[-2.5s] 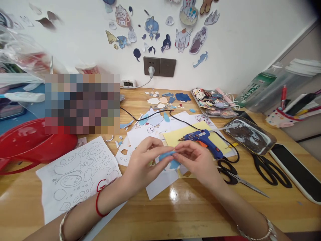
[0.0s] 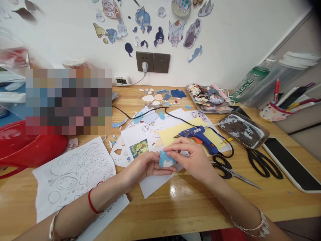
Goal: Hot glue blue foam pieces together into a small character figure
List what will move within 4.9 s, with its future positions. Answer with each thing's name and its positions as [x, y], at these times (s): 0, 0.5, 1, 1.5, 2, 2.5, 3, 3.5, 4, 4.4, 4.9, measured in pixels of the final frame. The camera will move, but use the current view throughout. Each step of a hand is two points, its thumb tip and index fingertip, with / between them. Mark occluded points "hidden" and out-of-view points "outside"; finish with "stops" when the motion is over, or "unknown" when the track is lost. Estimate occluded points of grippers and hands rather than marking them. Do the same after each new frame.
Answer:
light blue foam hair piece: [167, 158] [167, 155] [167, 155] [167, 153] [168, 149] [167, 149] [167, 149] [167, 150] [170, 152] [171, 153] [169, 158]
blue foam head base with white face: [168, 163] [169, 161] [168, 162] [168, 160] [169, 155] [167, 155] [165, 156] [165, 155] [169, 158] [171, 159] [169, 165]
left hand: [162, 158]/[175, 161] [166, 160]/[174, 160] [168, 158]/[174, 159] [167, 158]/[173, 156] [168, 156]/[168, 144] [166, 153]/[165, 140] [165, 150]/[167, 143] [164, 149]/[166, 148] [167, 153]/[166, 159] [168, 155]/[172, 160] [168, 155]/[173, 161]
right hand: [168, 152]/[163, 150] [173, 149]/[166, 145] [173, 148]/[169, 144] [172, 149]/[170, 146] [174, 145]/[174, 142] [173, 147]/[175, 145] [173, 147]/[177, 150] [172, 147]/[175, 150] [172, 145]/[174, 148] [174, 147]/[174, 140] [171, 154]/[169, 152]

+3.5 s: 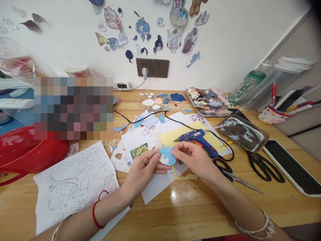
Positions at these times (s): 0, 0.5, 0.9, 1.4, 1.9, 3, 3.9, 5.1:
light blue foam hair piece: [167, 154] [170, 156] [171, 158] [169, 162] [184, 197] [184, 196] [181, 188] [175, 182]
blue foam head base with white face: [165, 160] [169, 162] [171, 164] [169, 169] [184, 207] [186, 205] [181, 207] [185, 206]
left hand: [164, 153]/[167, 152] [167, 157]/[166, 163] [168, 160]/[172, 164] [168, 160]/[173, 166] [170, 167]/[173, 164] [176, 224]/[189, 214] [178, 183]/[169, 199] [170, 179]/[174, 186]
right hand: [172, 152]/[175, 154] [172, 149]/[174, 152] [174, 151]/[174, 144] [171, 158]/[169, 157] [188, 200]/[181, 189] [191, 194]/[185, 186] [189, 210]/[178, 205] [178, 181]/[176, 180]

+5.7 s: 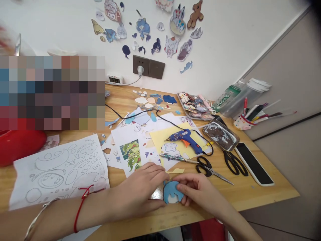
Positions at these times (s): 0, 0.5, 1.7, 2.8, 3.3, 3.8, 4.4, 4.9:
left hand: [165, 205]/[172, 183] [166, 200]/[173, 183] [165, 194]/[175, 178] [169, 196]/[174, 187] [167, 198]/[167, 196] [165, 193]/[164, 199] [162, 196]/[162, 202] [164, 195]/[168, 201]
right hand: [175, 186]/[171, 183] [177, 181]/[176, 183] [177, 181]/[175, 181] [178, 181]/[174, 181] [179, 181]/[174, 180] [179, 182]/[174, 180] [178, 185]/[173, 179] [179, 187]/[174, 179]

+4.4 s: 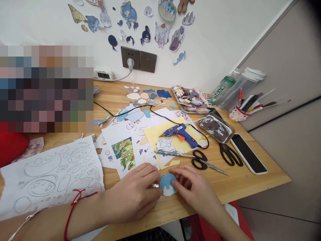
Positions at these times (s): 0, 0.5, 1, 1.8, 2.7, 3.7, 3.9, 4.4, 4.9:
light blue foam hair piece: [168, 182] [169, 182] [168, 182] [170, 184] [157, 154] [163, 165] [159, 160] [147, 146] [132, 129]
blue hot glue gun: [180, 131] [180, 131] [180, 131] [180, 131] [180, 131] [182, 107] [169, 112] [165, 117] [166, 119]
left hand: [157, 193]/[157, 199] [159, 192]/[163, 198] [159, 192]/[162, 197] [150, 184]/[163, 190] [153, 154]/[151, 169] [152, 161]/[159, 163] [155, 165]/[158, 162] [157, 168]/[161, 160] [122, 113]/[122, 130]
right hand: [174, 180]/[169, 174] [175, 182]/[169, 174] [175, 181]/[172, 177] [176, 181]/[175, 182] [172, 157]/[168, 151] [177, 115]/[172, 121] [161, 120]/[156, 126] [156, 127]/[153, 132] [160, 131]/[157, 138]

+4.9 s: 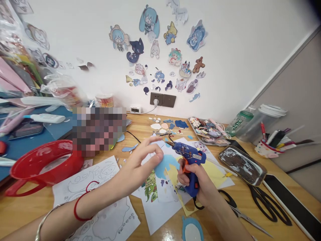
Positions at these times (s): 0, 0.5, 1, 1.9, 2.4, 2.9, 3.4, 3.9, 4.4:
light blue foam hair piece: [167, 165] [150, 155] [144, 148] [175, 162] [168, 162] [161, 155] stops
blue hot glue gun: [190, 156] [224, 148] [217, 150] [199, 158] [203, 157] [199, 162] [195, 167] [197, 166] [194, 167]
left hand: [160, 152]/[159, 165] [153, 148]/[147, 157] [146, 141]/[143, 146] [173, 162]/[178, 168] [159, 152]/[168, 154] [155, 152]/[164, 149] [158, 155]/[168, 149] stops
right hand: [184, 166]/[182, 173] [218, 158]/[214, 153] [210, 155]/[208, 154] [183, 161]/[189, 164] [191, 159]/[190, 169] unknown

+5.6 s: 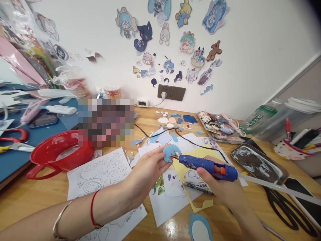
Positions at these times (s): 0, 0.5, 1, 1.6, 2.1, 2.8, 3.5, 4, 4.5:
blue hot glue gun: [207, 167] [206, 168] [205, 169] [211, 168] [210, 168] [214, 166] [219, 166] [225, 166] [213, 170]
left hand: [168, 154]/[175, 144] [181, 164]/[187, 147] [180, 163]/[186, 146] [181, 164]/[186, 147] [181, 163]/[185, 144] [177, 166]/[184, 145] [173, 161]/[179, 142] [173, 160]/[178, 140] [177, 164]/[183, 143]
right hand: [196, 164]/[207, 177] [195, 165]/[200, 175] [193, 167]/[207, 181] [198, 164]/[209, 177] [197, 166]/[207, 179] [201, 163]/[206, 170] [205, 162]/[217, 176] [209, 162]/[223, 178] [199, 167]/[217, 182]

